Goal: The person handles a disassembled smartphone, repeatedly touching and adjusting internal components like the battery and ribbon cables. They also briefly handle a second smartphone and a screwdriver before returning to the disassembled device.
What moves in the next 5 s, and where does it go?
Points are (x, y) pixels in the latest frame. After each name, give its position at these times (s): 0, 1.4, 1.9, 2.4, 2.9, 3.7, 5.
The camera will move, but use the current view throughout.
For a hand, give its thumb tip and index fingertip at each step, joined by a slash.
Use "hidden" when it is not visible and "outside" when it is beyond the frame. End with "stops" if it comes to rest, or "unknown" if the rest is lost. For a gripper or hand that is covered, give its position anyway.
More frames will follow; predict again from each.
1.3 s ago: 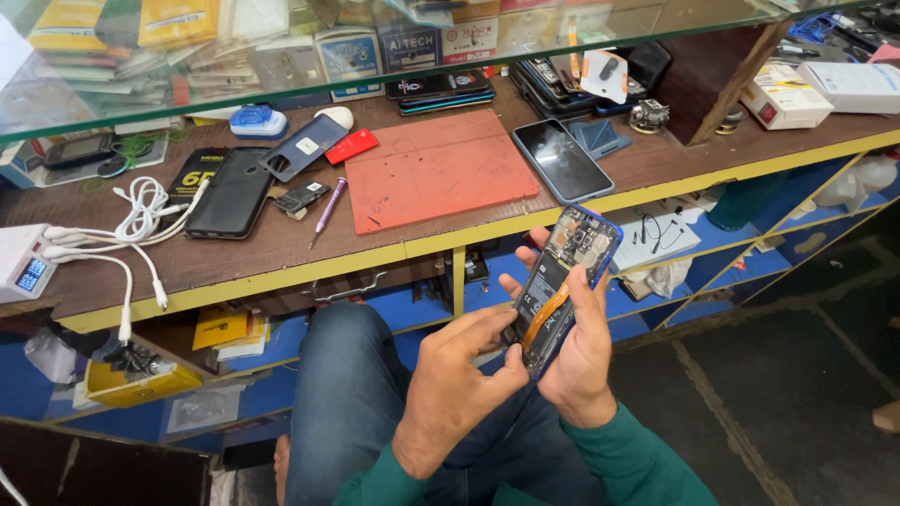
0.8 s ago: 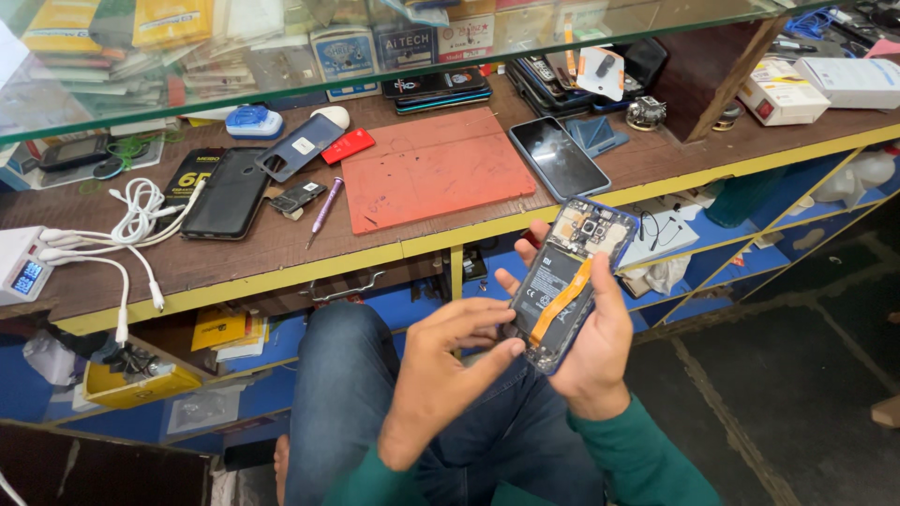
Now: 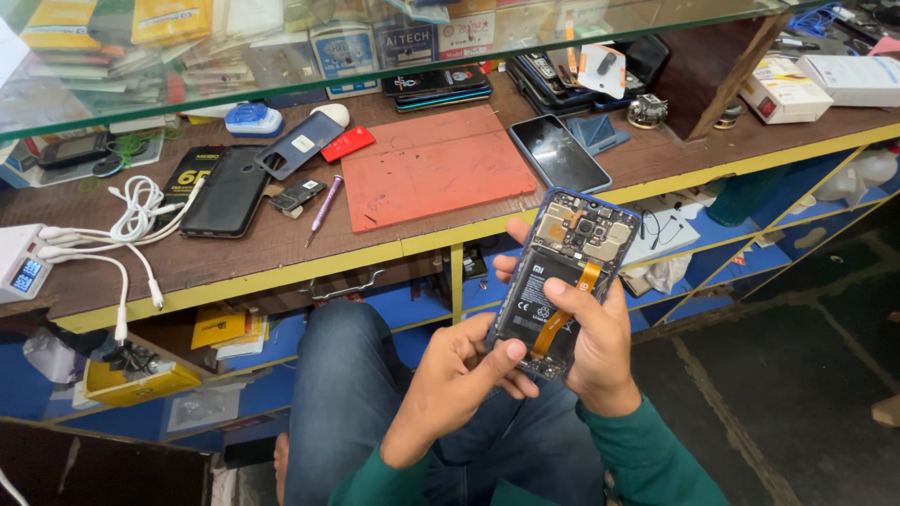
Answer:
disassembled blue smartphone: (565, 284) (564, 297) (563, 299) (561, 297) (559, 297) (555, 295) (516, 295)
left hand: (518, 344)/(531, 342) (544, 361)/(544, 331) (543, 361)/(542, 332) (541, 359)/(539, 326) (541, 358)/(539, 325) (538, 355)/(536, 324) (458, 333)/(441, 285)
right hand: (552, 283)/(542, 224) (555, 310)/(551, 254) (580, 292)/(554, 248) (534, 293)/(547, 251) (531, 292)/(544, 253) (530, 301)/(540, 256) (512, 336)/(510, 295)

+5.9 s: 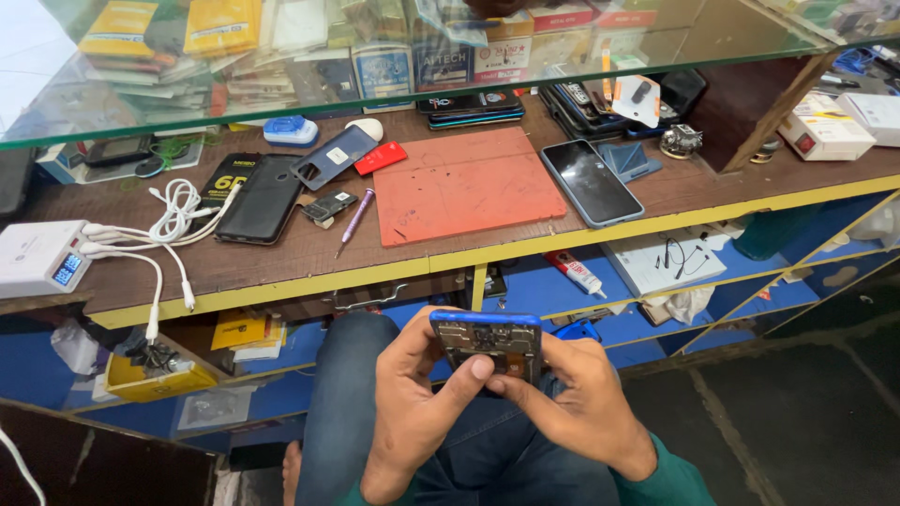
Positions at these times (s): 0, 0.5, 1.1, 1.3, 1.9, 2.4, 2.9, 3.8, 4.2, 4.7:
disassembled blue smartphone: (488, 354) (484, 337) (477, 338) (473, 341) (471, 342) (470, 344) (471, 344) (465, 341) (472, 344) (487, 344)
left hand: (488, 360)/(480, 332) (476, 316)/(469, 284) (471, 329)/(464, 292) (471, 336)/(465, 298) (469, 343)/(460, 308) (469, 344)/(460, 307) (471, 347)/(461, 307) (464, 340)/(453, 312) (469, 334)/(460, 304) (483, 342)/(475, 304)
right hand: (495, 385)/(490, 345) (488, 366)/(478, 319) (483, 370)/(477, 327) (483, 373)/(478, 330) (480, 375)/(478, 332) (480, 373)/(478, 335) (480, 373)/(478, 337) (477, 369)/(477, 333) (477, 377)/(474, 334) (548, 340)/(502, 324)

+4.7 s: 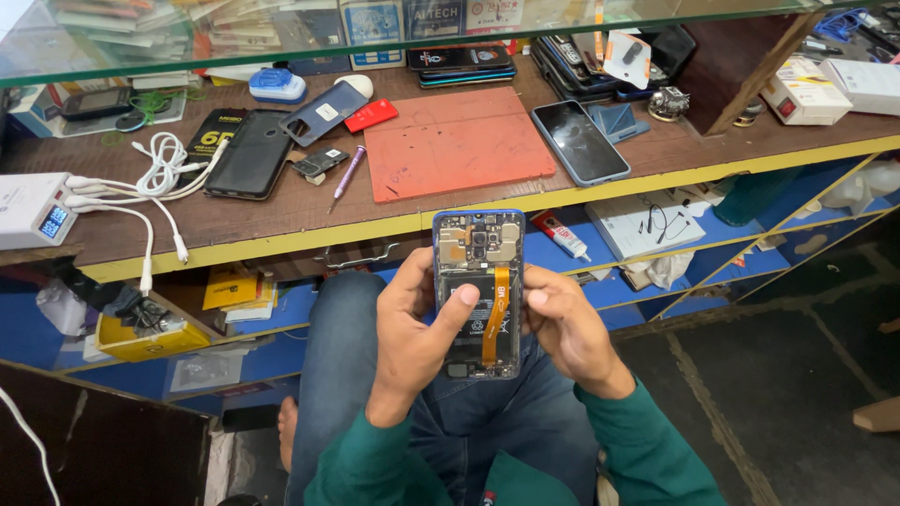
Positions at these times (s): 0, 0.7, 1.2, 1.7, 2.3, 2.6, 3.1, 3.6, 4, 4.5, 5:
disassembled blue smartphone: (478, 294) (488, 298) (493, 297) stops
left hand: (475, 290)/(467, 255) (485, 303)/(475, 260) (489, 304)/(480, 264) (489, 303)/(479, 264) (489, 305)/(480, 265) (489, 303)/(479, 268) (491, 309)/(476, 267) (493, 313)/(477, 272) stops
right hand: (536, 290)/(492, 277) (541, 285)/(498, 283) (541, 283)/(498, 281) (539, 284)/(497, 280) (547, 283)/(503, 284) (544, 284)/(502, 283) (545, 295)/(504, 278) stops

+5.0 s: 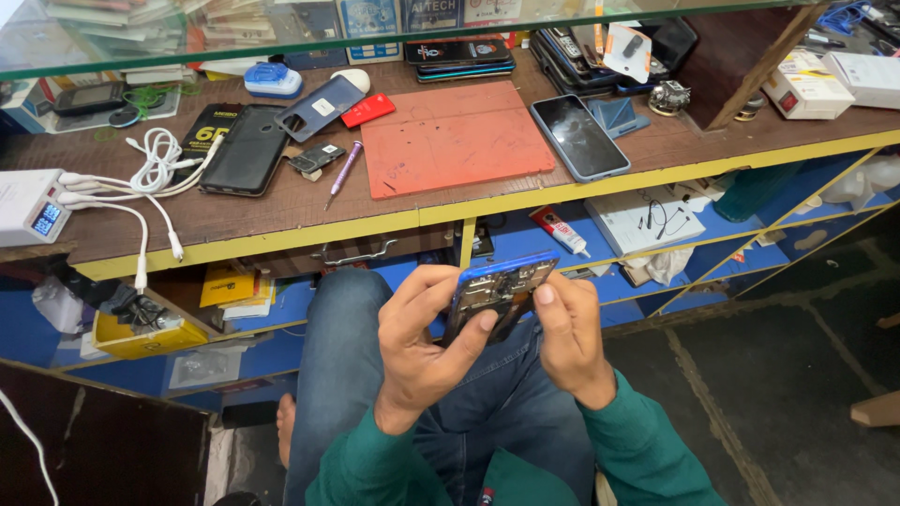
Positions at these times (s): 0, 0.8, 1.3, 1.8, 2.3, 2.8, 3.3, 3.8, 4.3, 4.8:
disassembled blue smartphone: (496, 297) (513, 290) (498, 292) (500, 294) (523, 272) (524, 278) (519, 295) (519, 294) (486, 266) (462, 238)
left hand: (492, 313)/(476, 275) (504, 310)/(486, 275) (493, 302)/(484, 270) (496, 304)/(487, 272) (503, 303)/(490, 274) (505, 308)/(493, 271) (160, 441)/(58, 387) (270, 273)/(240, 224) (466, 305)/(477, 270) (450, 277)/(454, 248)
right hand: (540, 287)/(509, 279) (553, 273)/(535, 266) (544, 274)/(523, 265) (542, 276)/(522, 268) (552, 249)/(534, 233) (550, 252)/(533, 243) (554, 273)/(538, 265) (550, 268)/(534, 257) (531, 238)/(511, 223) (488, 259)/(480, 224)

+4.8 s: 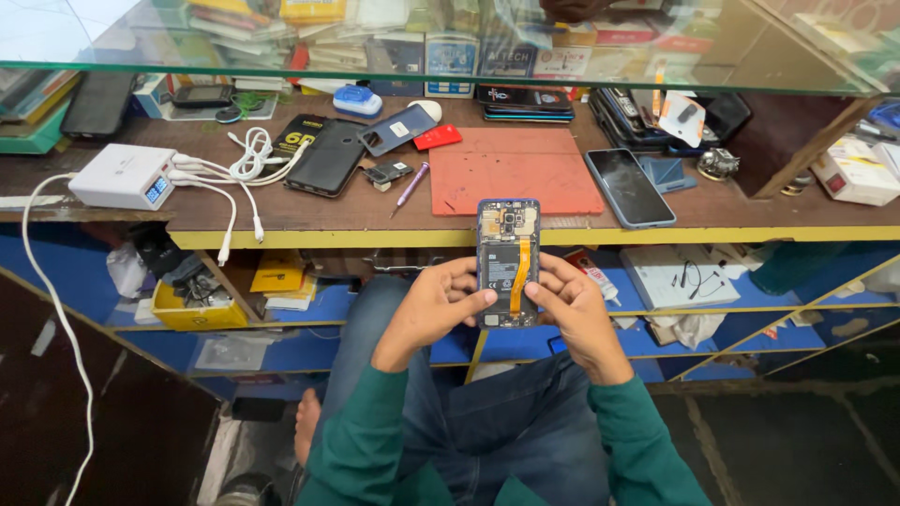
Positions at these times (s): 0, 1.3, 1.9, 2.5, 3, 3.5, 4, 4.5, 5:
disassembled blue smartphone: (508, 263) (511, 310) (513, 327) (513, 329) (520, 311) (538, 301) (529, 287) stops
left hand: (493, 297)/(498, 272) (516, 301)/(512, 288) (512, 317)/(502, 309) (515, 327)/(493, 306) (518, 297)/(492, 274) (528, 314)/(515, 269) (521, 305)/(517, 277) (522, 306)/(517, 274) (524, 306)/(516, 269)
right hand: (529, 286)/(525, 253) (550, 288)/(532, 280) (532, 304)/(516, 293) (534, 301)/(517, 294) (557, 289)/(540, 278) (578, 282)/(561, 269) (544, 315)/(539, 278) (543, 316)/(536, 289) (539, 322)/(529, 299)

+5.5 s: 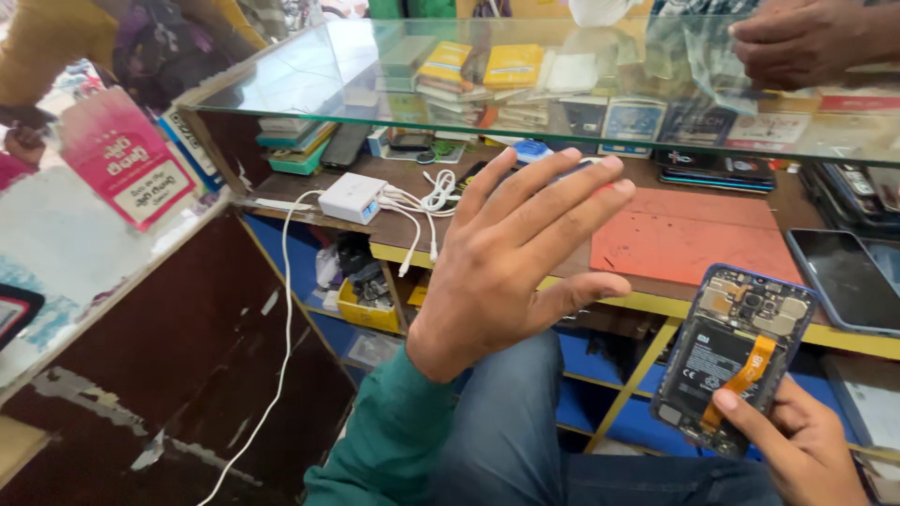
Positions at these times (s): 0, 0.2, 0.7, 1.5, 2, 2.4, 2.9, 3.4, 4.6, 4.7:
disassembled blue smartphone: (734, 360) (735, 361) (737, 358) (697, 370) (675, 363) (677, 365) (685, 373) stops
left hand: (607, 287)/(591, 198) (554, 246)/(544, 186) (590, 129)/(578, 65) (579, 438)/(592, 336) (641, 460)/(640, 317) (646, 459)/(640, 316) (644, 469)/(643, 329) (645, 469)/(642, 336) (647, 472)/(644, 336) (648, 481)/(644, 332)
right hand: (728, 402)/(720, 366) (733, 405)/(724, 374) (733, 402)/(725, 371) (699, 411)/(685, 389) (673, 404)/(658, 372) (677, 420)/(663, 373) (674, 437)/(687, 355) (668, 442)/(688, 356) (668, 438)/(688, 356) (673, 434)/(689, 357)

